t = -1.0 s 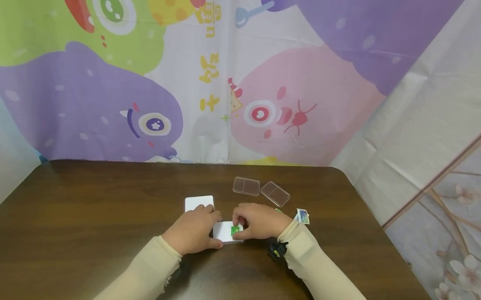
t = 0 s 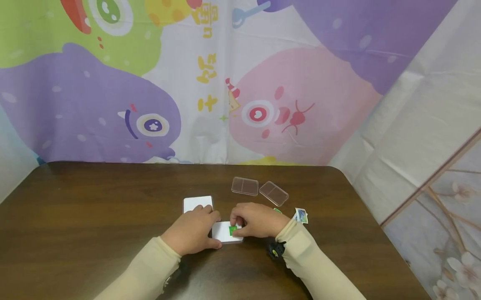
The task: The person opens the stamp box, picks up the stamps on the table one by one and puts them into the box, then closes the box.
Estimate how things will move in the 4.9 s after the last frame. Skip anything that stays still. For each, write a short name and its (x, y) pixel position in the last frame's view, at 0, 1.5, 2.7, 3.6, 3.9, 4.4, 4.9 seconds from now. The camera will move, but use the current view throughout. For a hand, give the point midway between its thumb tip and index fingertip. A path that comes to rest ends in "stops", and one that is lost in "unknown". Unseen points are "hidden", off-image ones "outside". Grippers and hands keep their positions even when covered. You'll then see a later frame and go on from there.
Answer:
small green stamp: (277, 211) (274, 212) (273, 215) (274, 222) (275, 222) (277, 221) (273, 219)
right hand: (232, 226) (269, 210) (269, 211) (268, 215) (269, 215) (268, 213) (265, 211)

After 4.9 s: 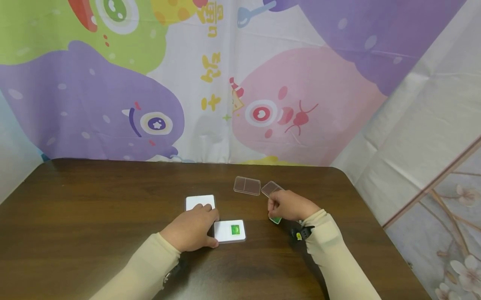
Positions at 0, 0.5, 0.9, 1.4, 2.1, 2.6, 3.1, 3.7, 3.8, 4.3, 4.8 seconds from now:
small green stamp: (275, 219) (272, 222) (273, 223) (274, 224) (273, 223) (272, 223) (268, 217) (253, 210) (245, 212) (220, 232) (220, 233)
right hand: (267, 211) (267, 214) (268, 215) (270, 216) (268, 216) (268, 216) (266, 210) (250, 206) (243, 208) (218, 225) (218, 225)

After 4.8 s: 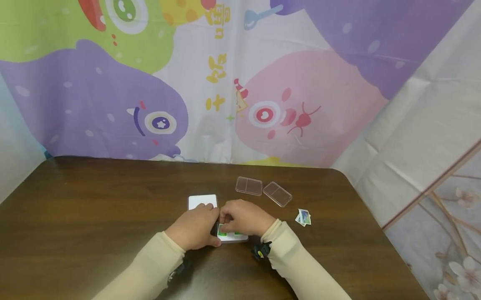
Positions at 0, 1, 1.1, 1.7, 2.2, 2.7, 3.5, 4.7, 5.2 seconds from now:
white rectangular stamp box: (232, 233) (232, 233) (232, 233) (232, 233) (232, 231) (232, 230) (242, 217) (246, 204) (247, 203)
small green stamp: (238, 233) (238, 233) (238, 233) (238, 233) (238, 233) (238, 233) (248, 217) (252, 203) (253, 203)
small green stamp: (222, 232) (222, 229) (222, 230) (222, 231) (222, 231) (222, 231) (233, 217) (238, 203) (238, 203)
left hand: (219, 230) (218, 230) (218, 230) (218, 230) (218, 230) (218, 229) (218, 228) (218, 228) (201, 203)
right hand: (221, 224) (223, 226) (223, 226) (223, 226) (235, 223) (238, 228) (246, 216) (250, 201) (250, 200)

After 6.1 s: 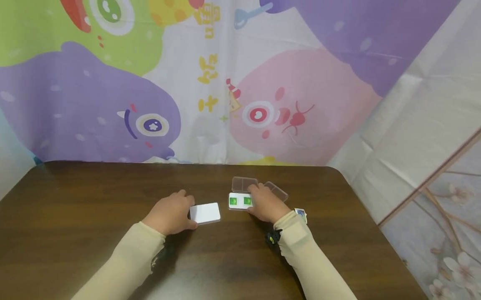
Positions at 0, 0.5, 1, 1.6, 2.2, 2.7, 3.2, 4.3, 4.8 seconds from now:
white rectangular stamp box: (204, 213) (224, 229) (231, 232) stops
blue-green landscape stamp: (301, 213) (301, 213) (301, 213) (301, 213) hidden hidden (285, 220) (268, 221) (265, 221)
blue-green landscape stamp: hidden hidden hidden hidden hidden hidden (280, 223) (265, 225) (261, 226)
left hand: (195, 216) (211, 227) (218, 230) stops
right hand: (246, 198) (245, 197) (244, 198) (245, 197) (276, 200) (290, 213) (276, 209) (265, 216) (260, 215)

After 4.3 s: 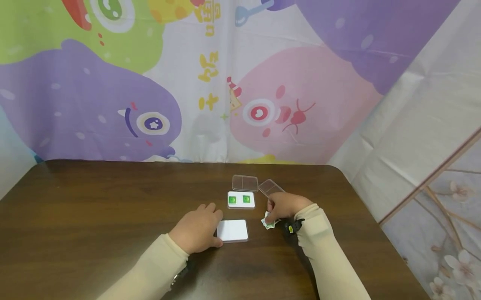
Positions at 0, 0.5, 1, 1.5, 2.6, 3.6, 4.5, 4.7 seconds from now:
blue-green landscape stamp: (269, 219) (265, 219) (264, 215) (264, 212) (258, 207) (243, 223) (242, 230) (243, 230)
right hand: (266, 214) (261, 214) (259, 210) (259, 210) (254, 202) (238, 219) stops

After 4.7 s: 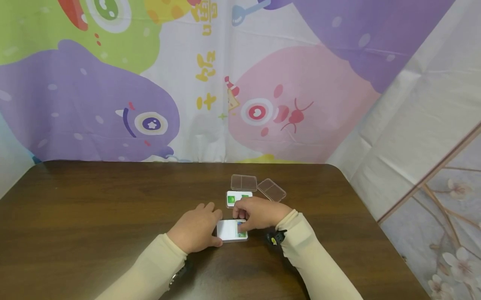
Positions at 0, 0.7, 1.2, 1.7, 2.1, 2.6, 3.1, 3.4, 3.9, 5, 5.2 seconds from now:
blue-green landscape stamp: hidden hidden hidden hidden hidden hidden (261, 215) (261, 215) (262, 216) (271, 226) (273, 228)
right hand: (236, 221) (241, 225) (239, 225) (239, 225) (239, 224) (239, 223) (258, 207) (259, 210) (260, 212) (259, 210) (261, 214)

